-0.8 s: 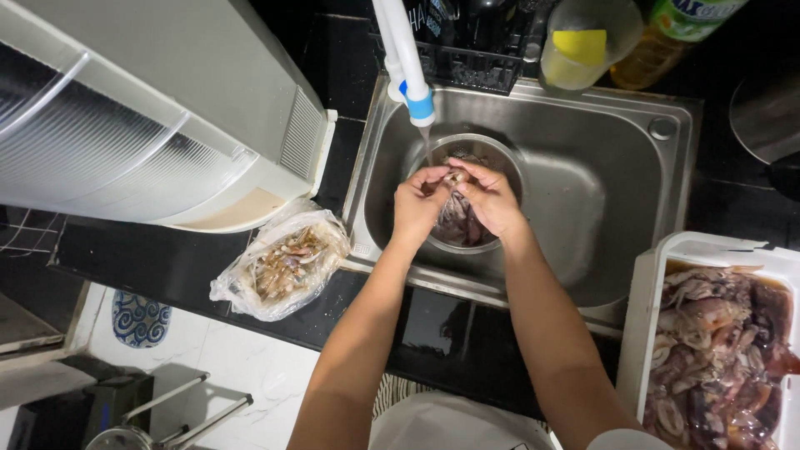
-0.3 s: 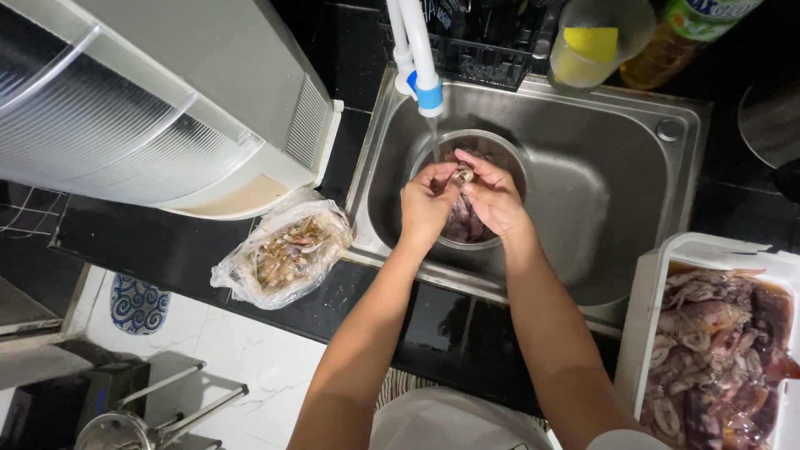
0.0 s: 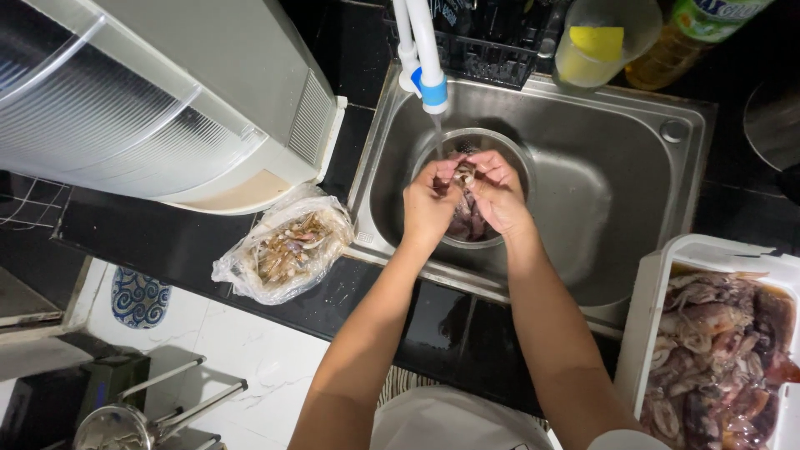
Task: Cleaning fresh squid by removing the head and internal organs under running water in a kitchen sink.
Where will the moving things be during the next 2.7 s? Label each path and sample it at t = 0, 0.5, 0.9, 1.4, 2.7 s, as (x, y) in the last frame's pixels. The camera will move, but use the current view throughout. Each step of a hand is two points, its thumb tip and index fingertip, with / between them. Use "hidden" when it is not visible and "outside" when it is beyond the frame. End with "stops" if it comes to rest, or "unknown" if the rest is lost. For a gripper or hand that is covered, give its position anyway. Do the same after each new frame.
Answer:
squid head with tentacles: (464, 179) (461, 184) (456, 184) (450, 201) (446, 191)
left hand: (458, 185)/(457, 167) (448, 182)/(451, 176) (447, 191)/(446, 183) (447, 227)/(444, 203) (430, 203)/(438, 189)
right hand: (465, 182)/(467, 156) (462, 181)/(469, 163) (460, 180)/(465, 164) (450, 189)/(448, 173) (451, 185)/(455, 175)

